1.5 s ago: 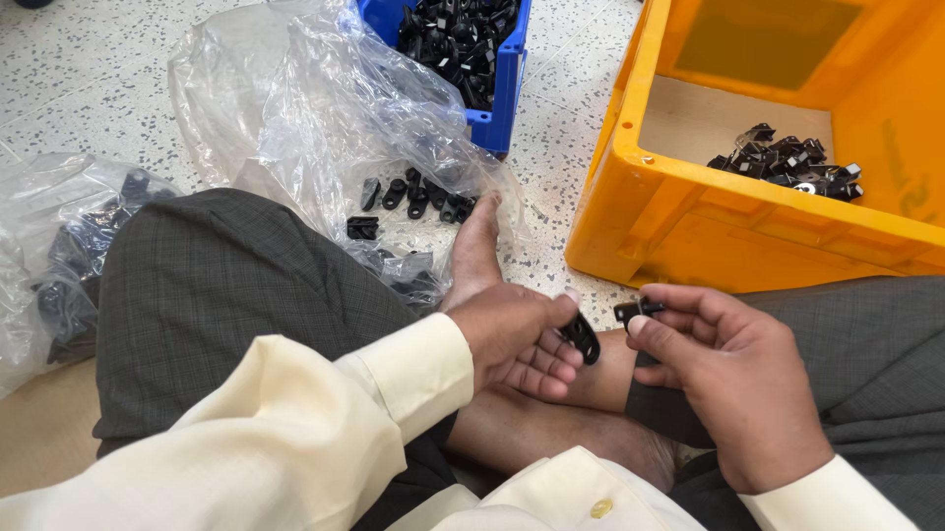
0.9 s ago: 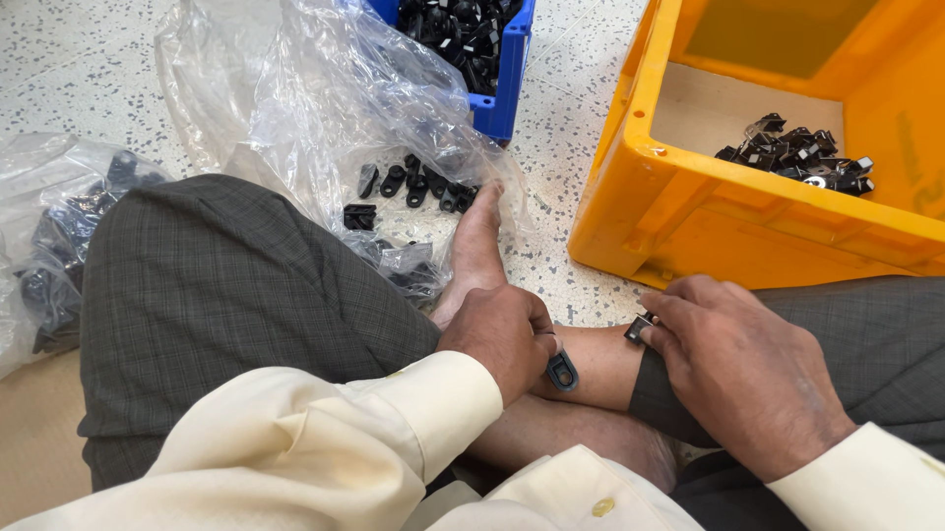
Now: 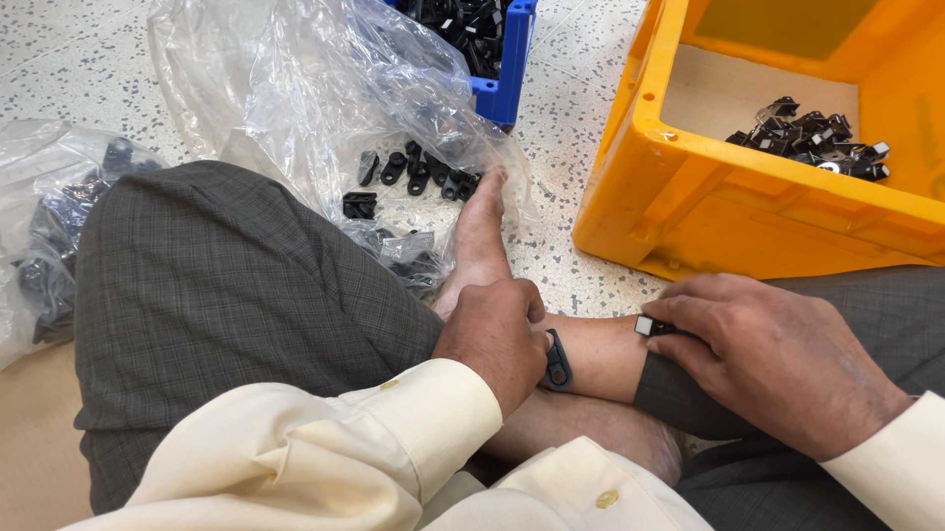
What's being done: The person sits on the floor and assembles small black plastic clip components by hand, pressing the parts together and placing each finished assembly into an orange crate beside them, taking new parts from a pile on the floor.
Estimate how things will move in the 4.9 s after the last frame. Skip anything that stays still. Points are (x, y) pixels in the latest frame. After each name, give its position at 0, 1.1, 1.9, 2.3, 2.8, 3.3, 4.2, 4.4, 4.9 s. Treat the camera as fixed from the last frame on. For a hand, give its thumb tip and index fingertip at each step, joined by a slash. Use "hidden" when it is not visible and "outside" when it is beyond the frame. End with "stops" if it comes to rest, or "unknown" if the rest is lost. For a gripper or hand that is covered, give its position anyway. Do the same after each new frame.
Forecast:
black oval plastic base: (555, 360) (589, 355) (579, 329) (574, 317) (566, 323) (589, 350) (565, 358) (577, 353) (575, 344)
black clip with metal plate: (654, 326) (608, 323) (599, 336) (584, 320) (578, 323) (590, 340) (570, 352) (578, 347) (579, 339)
left hand: (544, 336)/(537, 320) (569, 325)/(565, 339) (571, 348)/(576, 334) (582, 345)/(566, 283) (578, 363)/(557, 306) (590, 369)/(586, 312) (561, 370)/(560, 331) (569, 375)/(568, 315) (583, 369)/(570, 309)
right hand: (662, 346)/(654, 312) (611, 338)/(619, 315) (598, 342)/(607, 324) (609, 327)/(607, 319) (597, 328)/(603, 316) (606, 332)/(597, 348) (606, 344)/(593, 360) (607, 357)/(602, 352) (600, 362)/(581, 372)

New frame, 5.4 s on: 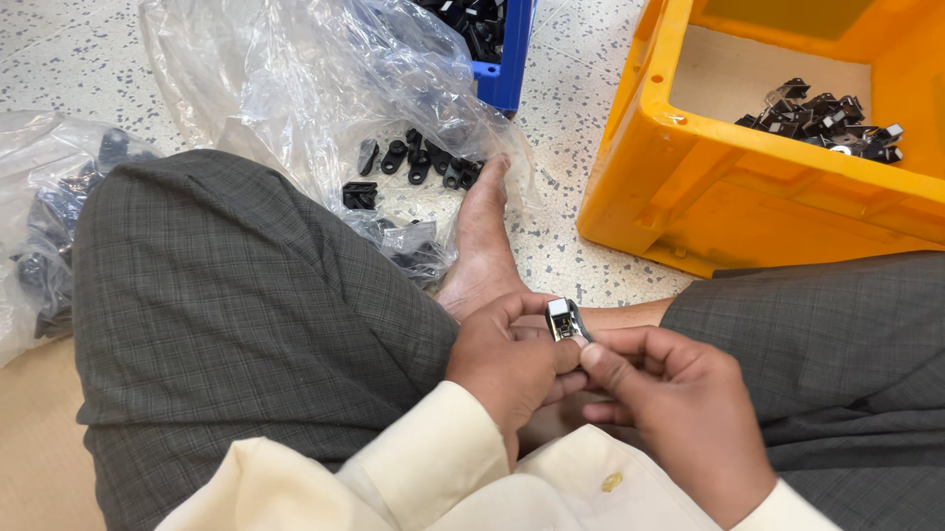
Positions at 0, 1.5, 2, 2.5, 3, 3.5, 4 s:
black oval plastic base: (567, 326) (599, 327) (595, 331) (597, 324) (587, 334) (583, 330) (570, 348)
black clip with metal plate: (563, 320) (602, 326) (603, 319) (600, 321) (594, 338) (592, 332) (580, 348)
left hand: (580, 342)/(561, 301) (583, 322)/(575, 325) (587, 318)/(581, 330) (582, 327)/(572, 327) (593, 350)/(571, 343) (593, 348)/(566, 340) (594, 367)/(559, 353)
right hand: (597, 352)/(585, 352) (629, 335)/(612, 337) (608, 325)/(595, 345) (622, 338)/(604, 340) (623, 332)/(608, 354) (625, 323)/(627, 325) (618, 337)/(609, 347)

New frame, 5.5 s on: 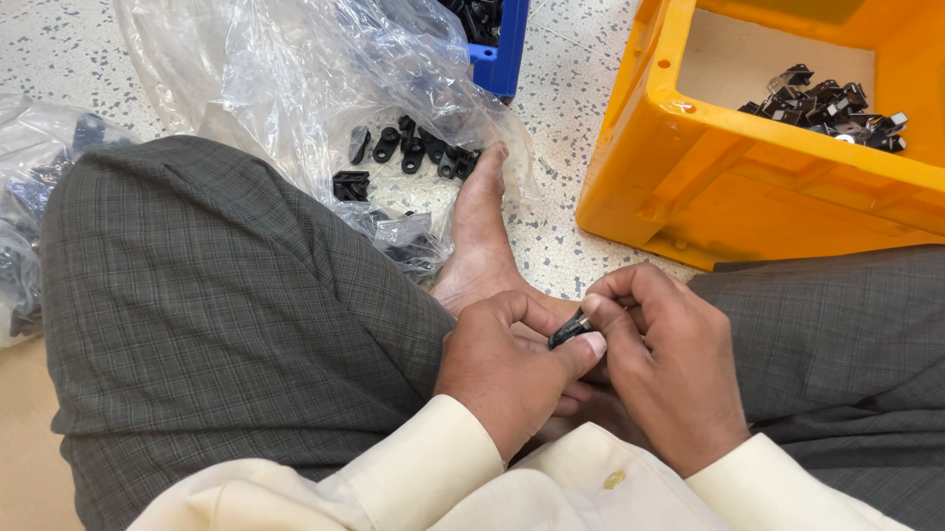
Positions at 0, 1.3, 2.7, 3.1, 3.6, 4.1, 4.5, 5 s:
black oval plastic base: (569, 330) (587, 320) hidden hidden hidden hidden hidden hidden
black clip with metal plate: hidden hidden hidden hidden hidden hidden (854, 140) (653, 244)
left hand: (595, 343)/(567, 340) (579, 305)/(573, 334) (446, 179)/(446, 179) (408, 183)/(399, 174) (368, 182)/(369, 171) (371, 190)/(380, 178) (356, 187)/(373, 174) (504, 226)/(500, 182)
right hand: (599, 302)/(606, 298) (620, 336)/(605, 340) outside (702, 23)/(709, 23) (520, 160)/(418, 191) (665, 40)/(665, 35) (904, 110)/(847, 120) (673, 241)/(655, 230)

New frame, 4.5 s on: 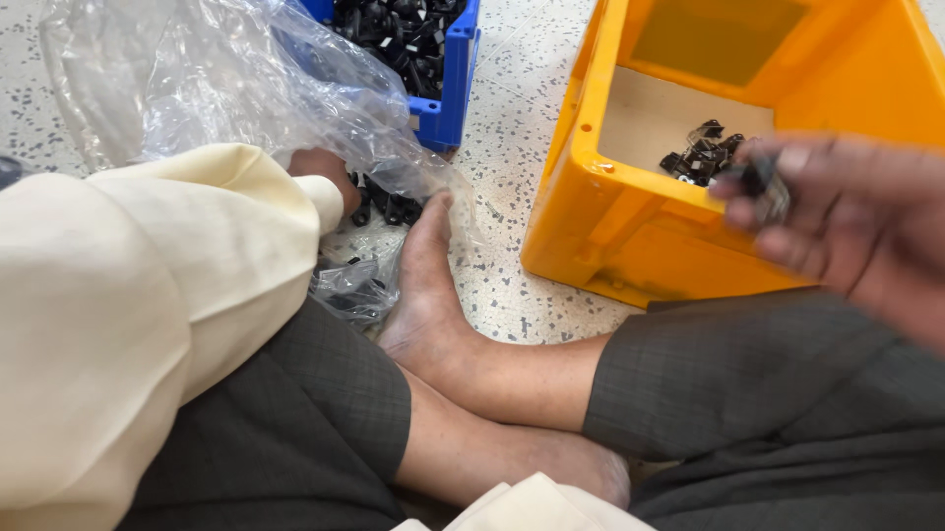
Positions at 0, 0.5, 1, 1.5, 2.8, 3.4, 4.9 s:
black oval plastic base: hidden (463, 229) (523, 346) (507, 362) (523, 354) (527, 327) (527, 351)
black clip with metal plate: (760, 187) (595, 283) (563, 332) (555, 343) (535, 363) (537, 329) (527, 344)
left hand: (308, 225)/(326, 211) (455, 266)/(451, 222) (519, 339)/(512, 322) (497, 337)/(494, 331) (512, 340)/(513, 342) (522, 341)/(531, 303) (524, 369)/(518, 325)
right hand: (797, 163)/(754, 169) (612, 280)/(597, 269) (569, 339)/(567, 313) (553, 349)/(567, 321) (529, 372)/(537, 344) (549, 338)/(552, 325) (553, 343)/(544, 356)

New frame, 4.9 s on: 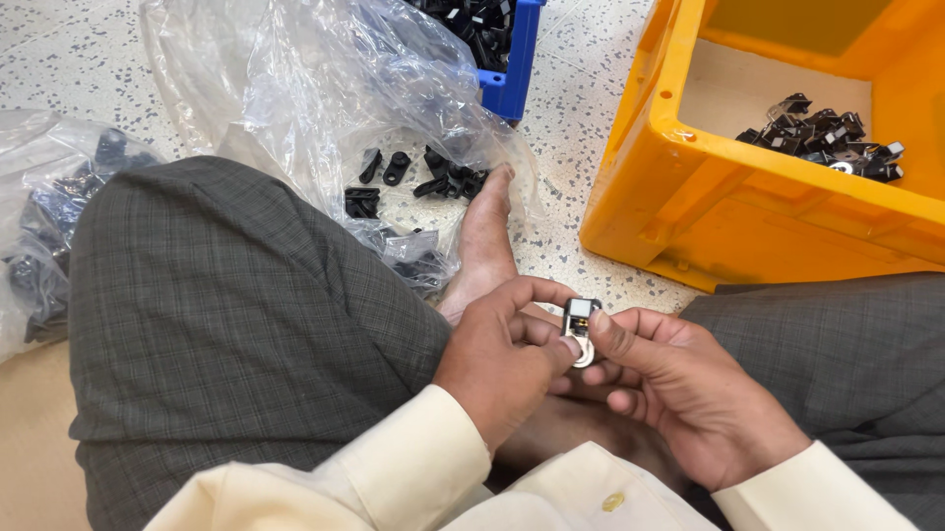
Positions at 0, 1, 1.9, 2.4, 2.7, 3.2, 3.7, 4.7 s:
black oval plastic base: (579, 332) (573, 330) (556, 307) (563, 320) (570, 318) (587, 311) (582, 308) (593, 311)
black clip with metal plate: (579, 324) (575, 321) (553, 302) (575, 331) (582, 323) (596, 315) stops
left hand: (576, 349)/(571, 305) (577, 350)/(573, 301) (571, 326)/(539, 289) (582, 319)/(579, 312) (586, 320)/(585, 307) (577, 299)/(585, 305) (584, 314)/(577, 302) (575, 318)/(576, 318)
right hand: (606, 325)/(595, 338) (605, 340)/(583, 348) (596, 342)/(593, 328) (613, 335)/(599, 338) (615, 319)/(608, 323) (605, 325)/(597, 329) (624, 313)/(606, 316) (607, 327)/(595, 337)

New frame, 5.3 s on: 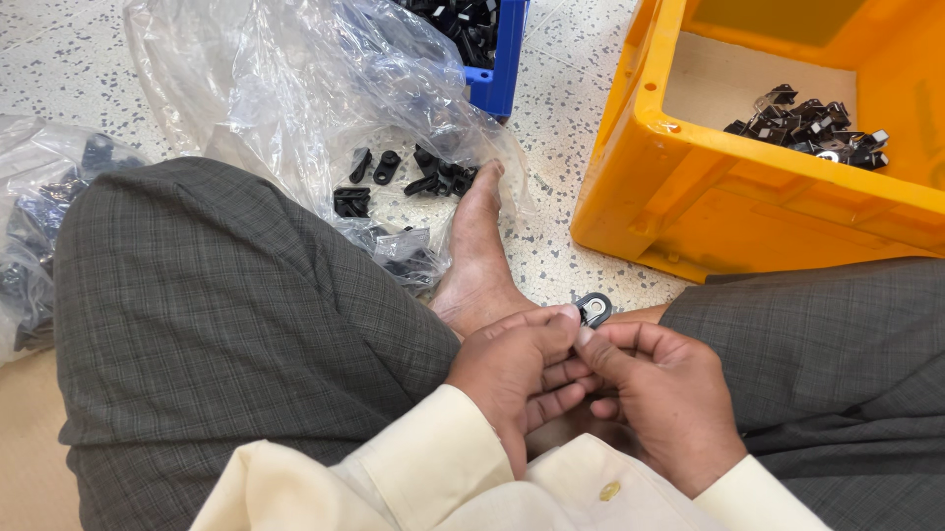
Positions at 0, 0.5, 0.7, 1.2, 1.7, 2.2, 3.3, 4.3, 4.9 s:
black oval plastic base: (591, 311) (586, 316) (589, 312) (549, 260) hidden hidden hidden hidden hidden
black clip with metal plate: (592, 310) (588, 313) (587, 302) (547, 256) hidden hidden hidden hidden hidden
black oval plastic base: hidden hidden hidden hidden hidden hidden (576, 317) (584, 340) (596, 344)
black clip with metal plate: hidden hidden hidden hidden hidden hidden (797, 295) (754, 316) (639, 330)
left hand: (566, 317)/(573, 319) (564, 303)/(575, 316) (565, 310)/(564, 297) (490, 286)/(496, 272) (418, 214)/(413, 207) (443, 215)/(435, 200) (576, 308)/(568, 293) (568, 324)/(556, 319) (577, 314)/(572, 316)
right hand: (589, 335)/(583, 344) (616, 310)/(601, 301) (625, 305)/(615, 302) (571, 221)/(573, 227) (779, 105)/(773, 105) unknown

